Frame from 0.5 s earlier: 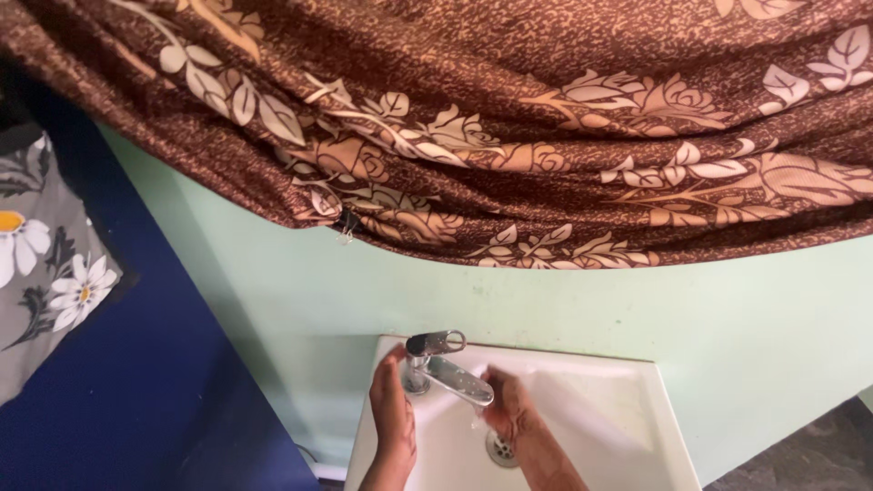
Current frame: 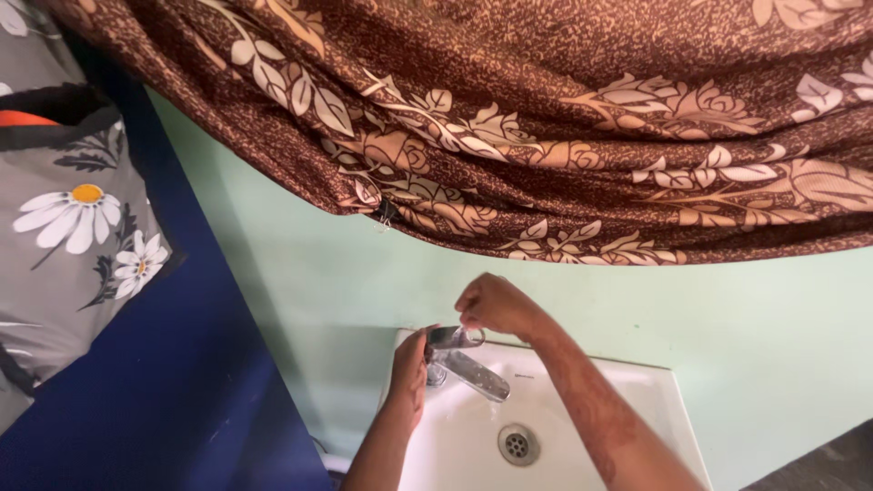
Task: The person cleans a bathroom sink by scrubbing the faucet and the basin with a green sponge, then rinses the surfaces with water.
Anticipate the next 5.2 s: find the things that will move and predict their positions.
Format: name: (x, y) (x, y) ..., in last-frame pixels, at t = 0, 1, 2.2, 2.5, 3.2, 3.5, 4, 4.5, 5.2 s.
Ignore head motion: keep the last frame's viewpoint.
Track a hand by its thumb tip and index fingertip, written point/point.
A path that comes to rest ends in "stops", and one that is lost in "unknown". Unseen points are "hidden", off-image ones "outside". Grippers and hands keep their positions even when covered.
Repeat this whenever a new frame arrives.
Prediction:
left hand: (429, 332)/(438, 337) (475, 394)/(485, 383) (475, 395)/(489, 386) (488, 398)/(497, 389) (490, 432)/(484, 428) (491, 349)/(489, 325) (483, 345)/(482, 340) stops
right hand: (467, 316)/(467, 313) (449, 380)/(465, 358) (489, 369)/(482, 368) (451, 397)/(461, 368) (490, 402)/(471, 406) (490, 344)/(476, 344) (486, 386)/(475, 383) (553, 368)/(550, 374) (480, 405)/(468, 400)

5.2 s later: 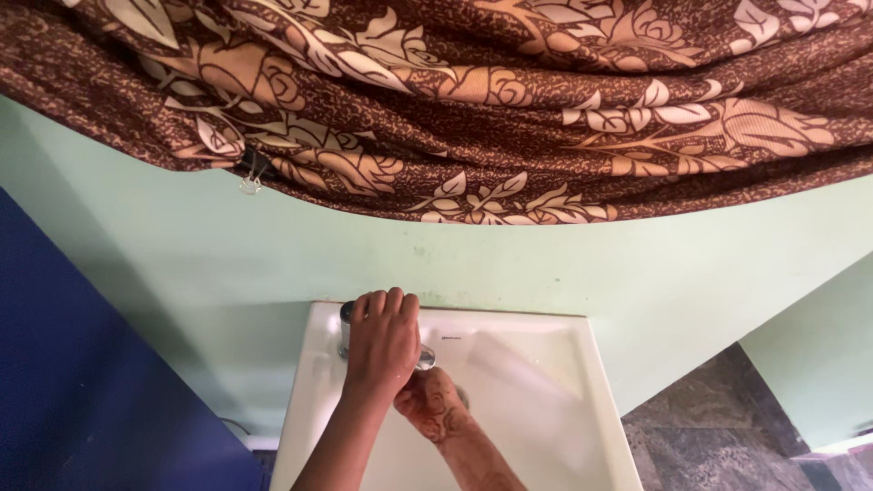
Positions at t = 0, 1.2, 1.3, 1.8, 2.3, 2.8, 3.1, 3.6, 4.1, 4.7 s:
purple cloth: hidden hidden hidden hidden outside outside outside outside outside (611, 470)
chrome faucet lever handle: (372, 310) (375, 311) (374, 311) (378, 309) (380, 300) (396, 311) hidden hidden hidden hidden
left hand: (409, 316)/(408, 316) (411, 319)/(408, 315) (411, 318)/(408, 314) (413, 316)/(410, 308) (415, 314)/(409, 305) (537, 472)/(537, 462) outside outside outside (617, 489)/(607, 482)
right hand: (414, 372)/(401, 370) (519, 345)/(532, 337) (541, 338)/(544, 328) (581, 463)/(599, 409) (506, 421)/(491, 398) outside outside outside outside outside

